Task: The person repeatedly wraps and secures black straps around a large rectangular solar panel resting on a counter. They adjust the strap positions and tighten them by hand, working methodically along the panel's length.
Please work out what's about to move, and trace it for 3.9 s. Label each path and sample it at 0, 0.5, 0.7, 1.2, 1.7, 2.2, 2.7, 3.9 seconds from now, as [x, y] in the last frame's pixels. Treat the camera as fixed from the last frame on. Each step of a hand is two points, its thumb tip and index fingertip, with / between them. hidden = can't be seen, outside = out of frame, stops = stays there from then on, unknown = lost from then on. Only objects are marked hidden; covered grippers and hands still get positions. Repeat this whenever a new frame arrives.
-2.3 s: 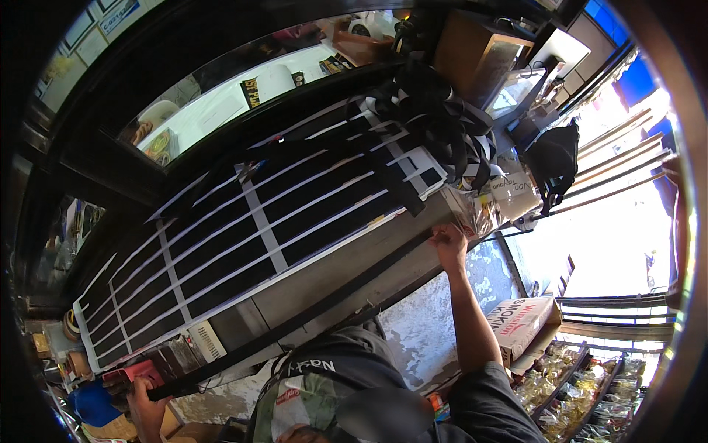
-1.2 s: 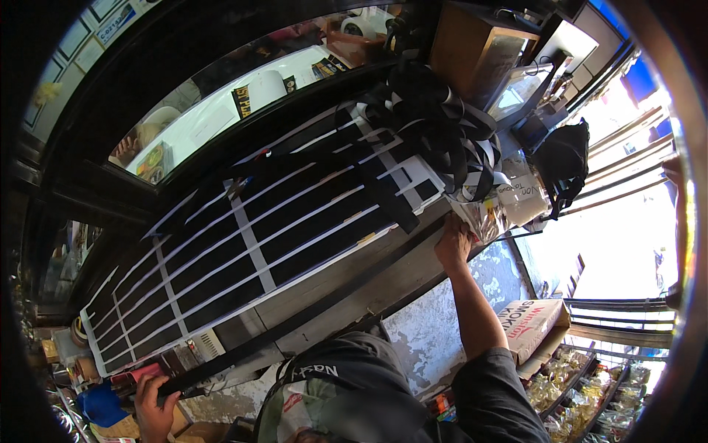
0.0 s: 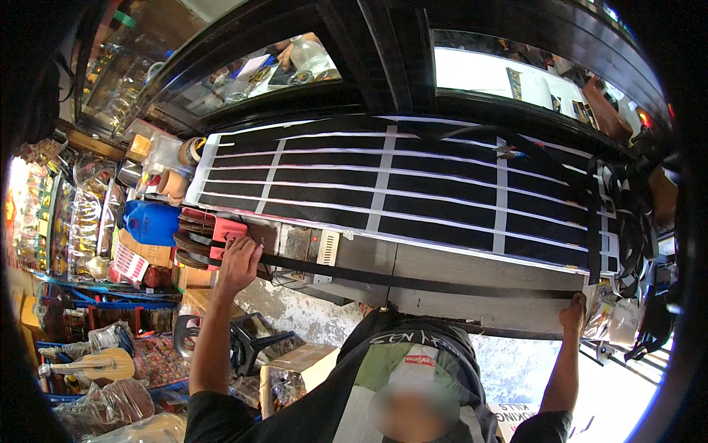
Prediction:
left hand: [259, 248]/[254, 250] [261, 247]/[258, 248] [263, 247]/[260, 248] [267, 248]/[266, 245] [270, 249]/[268, 252] stops

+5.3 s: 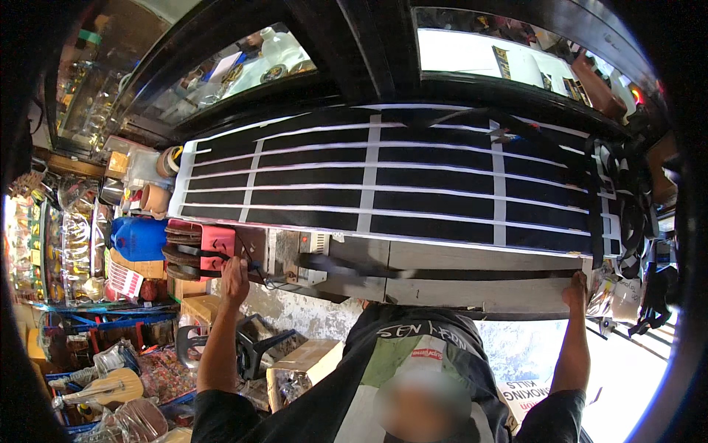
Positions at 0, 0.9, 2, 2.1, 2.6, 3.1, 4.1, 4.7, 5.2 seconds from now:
black strap length: [431, 274] [447, 272] [405, 294] [377, 336] [397, 413] [497, 347] [461, 220] [465, 211] [460, 224]
black strap length: [218, 257] [250, 275] stops
left hand: [244, 261]/[242, 262] [293, 326]/[284, 322] [349, 399]/[336, 383] [375, 409]/[350, 387] [346, 373]/[341, 368] [360, 308]/[360, 295] [325, 186]/[322, 176] [429, 278]/[425, 270] [364, 337]/[359, 331]
right hand: [570, 289]/[576, 272] [567, 280]/[573, 275] [488, 362]/[491, 357] [402, 433]/[398, 429] outside [645, 374]/[649, 359] [615, 267]/[619, 256] [597, 242]/[599, 235] [502, 304]/[500, 299]

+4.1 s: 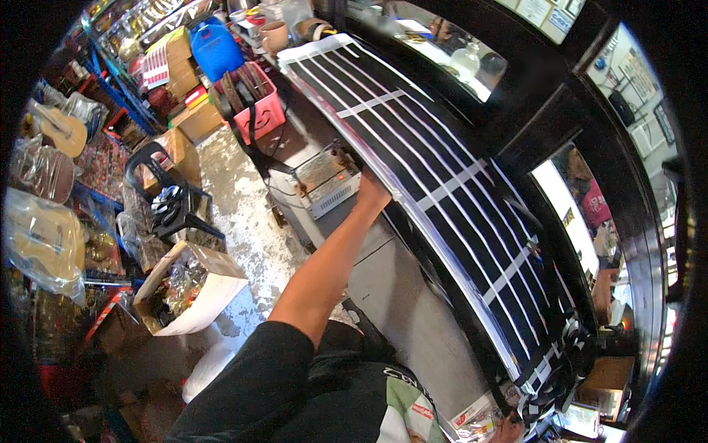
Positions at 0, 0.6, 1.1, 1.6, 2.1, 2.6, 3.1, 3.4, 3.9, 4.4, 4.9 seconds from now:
black strap length: [263, 162] [263, 162] [263, 162] [279, 165] [281, 168] [244, 129] [240, 122] [241, 123] [262, 139] [300, 142] [351, 253]
left hand: [387, 166]/[391, 158] [382, 297]/[385, 290] [288, 292]/[288, 285] [294, 183]/[299, 170] [303, 188]/[311, 178] [270, 157]/[272, 161] [257, 172]/[262, 173] [255, 180]/[263, 177] [268, 177]/[288, 158] [285, 120]/[276, 109] [277, 130]/[277, 120]
right hand: [509, 415]/[517, 411] [501, 396]/[506, 392] [405, 369]/[406, 364] [388, 365]/[390, 363] [323, 364]/[327, 365] [294, 247]/[305, 239] [266, 175]/[276, 166] [268, 183]/[276, 180] [309, 211]/[313, 212] [405, 298]/[409, 295] [427, 381]/[427, 381]

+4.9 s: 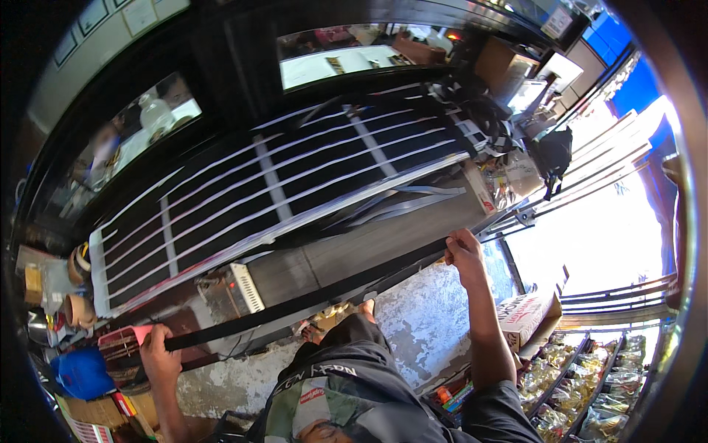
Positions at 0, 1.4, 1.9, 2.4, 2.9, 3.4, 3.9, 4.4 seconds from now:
black strap length: [315, 298] [388, 244] [364, 257] [342, 266] [338, 271] stops
left hand: [174, 341]/[165, 338] [214, 340]/[197, 326] [195, 326]/[189, 324] [194, 321]/[191, 324] [197, 324]/[196, 328] [202, 326]/[202, 328] stops
right hand: [447, 238]/[447, 238] [465, 220]/[471, 202] [468, 221]/[469, 206] [473, 215]/[472, 200] stops

